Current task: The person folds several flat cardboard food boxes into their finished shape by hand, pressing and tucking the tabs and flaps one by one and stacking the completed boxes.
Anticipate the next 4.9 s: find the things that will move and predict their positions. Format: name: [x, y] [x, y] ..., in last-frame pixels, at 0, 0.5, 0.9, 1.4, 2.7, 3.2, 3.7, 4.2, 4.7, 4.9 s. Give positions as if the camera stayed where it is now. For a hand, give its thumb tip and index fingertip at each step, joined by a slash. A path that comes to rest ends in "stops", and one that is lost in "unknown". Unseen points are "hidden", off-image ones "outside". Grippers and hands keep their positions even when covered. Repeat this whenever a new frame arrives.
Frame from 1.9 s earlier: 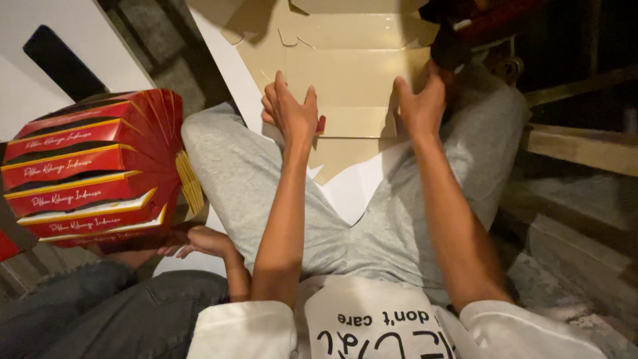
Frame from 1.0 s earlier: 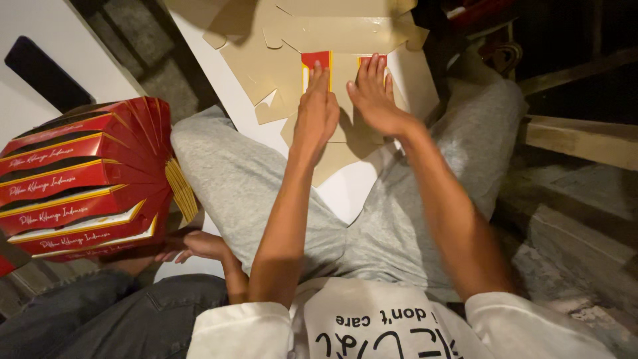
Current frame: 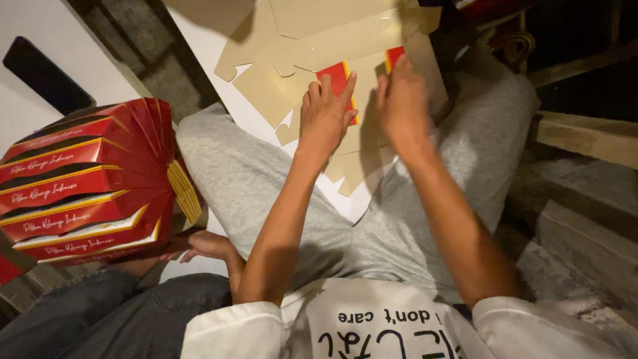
red and tan cardboard food box blank: [344, 45] [346, 45] [351, 45] [345, 44] [332, 52] [334, 56] [330, 55] [325, 59] [315, 81] [312, 83]
left hand: [355, 113]/[354, 73] [354, 115]/[354, 75] [359, 113]/[362, 70] [360, 111]/[359, 72] [385, 77]/[386, 40] [388, 96]/[409, 61] [390, 84]/[403, 67] [388, 91]/[400, 70] [368, 59]/[377, 55] [364, 71]/[365, 69]
right hand: [386, 79]/[398, 63] [383, 106]/[393, 70] [412, 111]/[419, 76] [384, 105]/[406, 76] [353, 119]/[382, 82] [379, 131]/[410, 97] [380, 126]/[414, 89] [383, 124]/[414, 85] [394, 95]/[419, 73] [409, 96]/[411, 76]

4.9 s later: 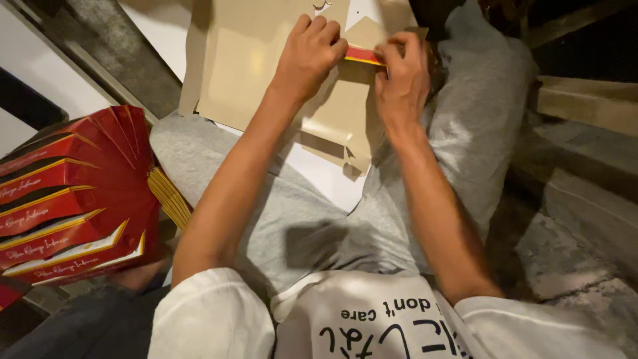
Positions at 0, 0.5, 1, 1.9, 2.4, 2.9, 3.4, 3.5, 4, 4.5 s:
red and tan cardboard food box blank: [279, 72] [278, 71] [273, 59] [317, 101] [276, 105] [285, 92] [280, 96] stops
left hand: [333, 51]/[334, 50] [328, 73]/[337, 55] [323, 39]/[327, 41] [310, 147]/[313, 148] [328, 53]/[328, 17] [322, 51]/[321, 45] [323, 74]/[324, 63] [321, 73]/[323, 62] [319, 84]/[321, 66] [307, 81]/[311, 61]
right hand: [384, 72]/[382, 50] [372, 96]/[369, 72] [380, 69]/[371, 44] [401, 164]/[413, 172] [364, 43]/[372, 7] [378, 50]/[364, 44] [357, 74]/[354, 64] [364, 75]/[358, 66] [364, 87]/[358, 73] [363, 80]/[352, 60]

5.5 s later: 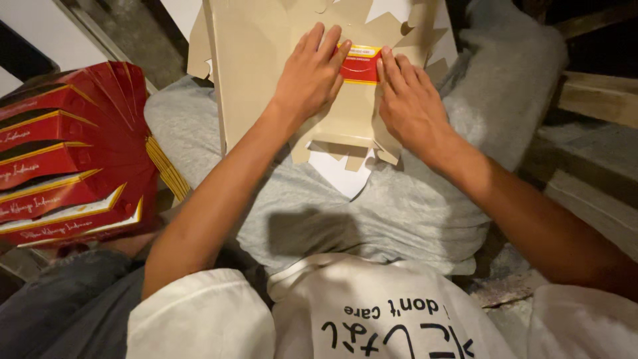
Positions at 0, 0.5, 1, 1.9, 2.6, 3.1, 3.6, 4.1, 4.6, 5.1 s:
red and tan cardboard food box blank: [294, 72] [304, 75] [308, 51] [303, 42] [318, 26] [325, 26] [332, 28] [346, 22] [350, 26] [349, 28]
left hand: [341, 72]/[347, 36] [343, 68]/[345, 61] [354, 29]/[354, 27] [349, 93]/[333, 60] [275, 70]/[237, 66] [295, 68]/[261, 59] [288, 59]/[262, 26] [343, 38]/[293, 3] [338, 37]/outside [307, 19]/[300, 8]
right hand: [386, 102]/[384, 62] [379, 81]/[387, 70] [420, 35]/[404, 32] [395, 29]/[396, 18] [409, 27]/[424, 12] [387, 37]/outside [380, 37]/[386, 14] [369, 40]/outside [368, 43]/outside [384, 26]/[382, 10]

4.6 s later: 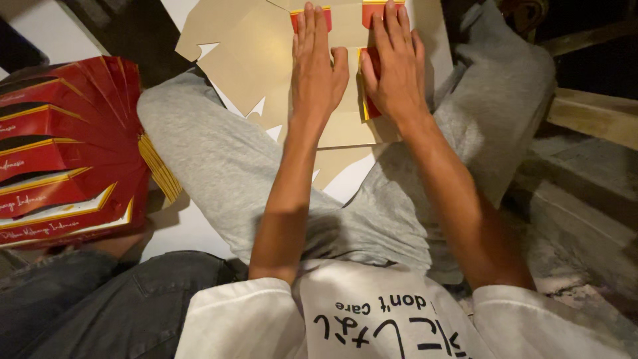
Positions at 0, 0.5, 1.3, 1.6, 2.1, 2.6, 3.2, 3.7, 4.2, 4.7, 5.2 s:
red and tan cardboard food box blank: [347, 38] [347, 40] [339, 30] [337, 22] [345, 18] [345, 21] [343, 19] [351, 19] outside [338, 67] [327, 88]
left hand: [334, 49]/[315, 7] [304, 30]/[298, 18] [308, 26]/outside outside outside outside outside outside outside outside [274, 21]/[260, 17]
right hand: [364, 55]/[379, 13] [381, 40]/[379, 25] [405, 19]/[399, 18] outside outside outside outside outside outside outside outside

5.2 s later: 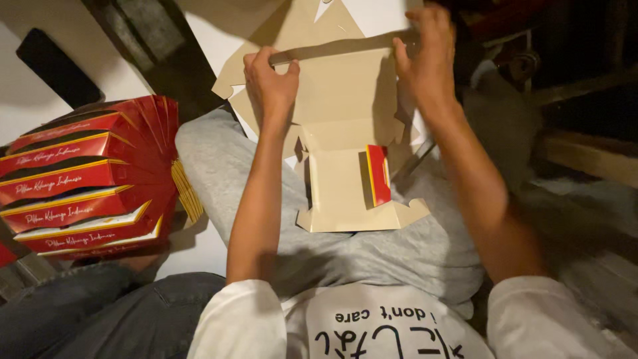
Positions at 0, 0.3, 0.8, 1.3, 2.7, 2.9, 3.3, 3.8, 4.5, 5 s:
red and tan cardboard food box blank: [341, 122] [343, 113] [345, 111] [338, 110] [343, 102] [335, 102] [332, 97] [365, 81] [420, 78] [457, 108]
left hand: [296, 64]/[284, 60] [299, 45]/[277, 49] [302, 44]/[288, 21] [314, 58]/[297, 15] [301, 148]/[296, 129] [291, 134]/[293, 115] [294, 122]/[314, 112] [412, 108]/[381, 99] [450, 165]/[436, 121] [452, 191]/[446, 136]
right hand: [396, 48]/[403, 32] [384, 67]/[387, 47] [383, 36]/[410, 16] [351, 60]/[381, 19] [389, 160]/[395, 143] [420, 116]/[417, 97] [432, 134]/[438, 107] [446, 181]/[458, 184] [451, 175]/[445, 165] [455, 187]/[441, 183]

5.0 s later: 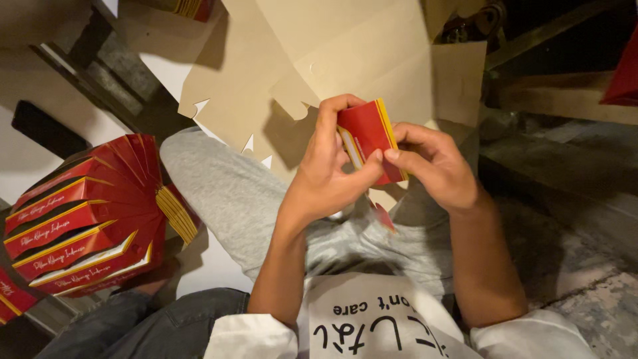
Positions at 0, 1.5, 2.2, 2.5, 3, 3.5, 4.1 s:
red and tan cardboard food box blank: [369, 75] [333, 78] [320, 70] [327, 70] [330, 83] [338, 90] [312, 80]
left hand: [382, 156]/[364, 104] [375, 153]/[346, 133] [351, 111]/[325, 111] [350, 124]/[341, 108] [363, 175]/[342, 168] [354, 171]/[331, 166] [317, 126]/[299, 124]
right hand: [392, 152]/[381, 151] [385, 176]/[381, 162] [397, 162]/[405, 155] [393, 167]/[397, 156] [455, 88]/[474, 67] [467, 92]/[454, 109] [367, 197]/[372, 189]

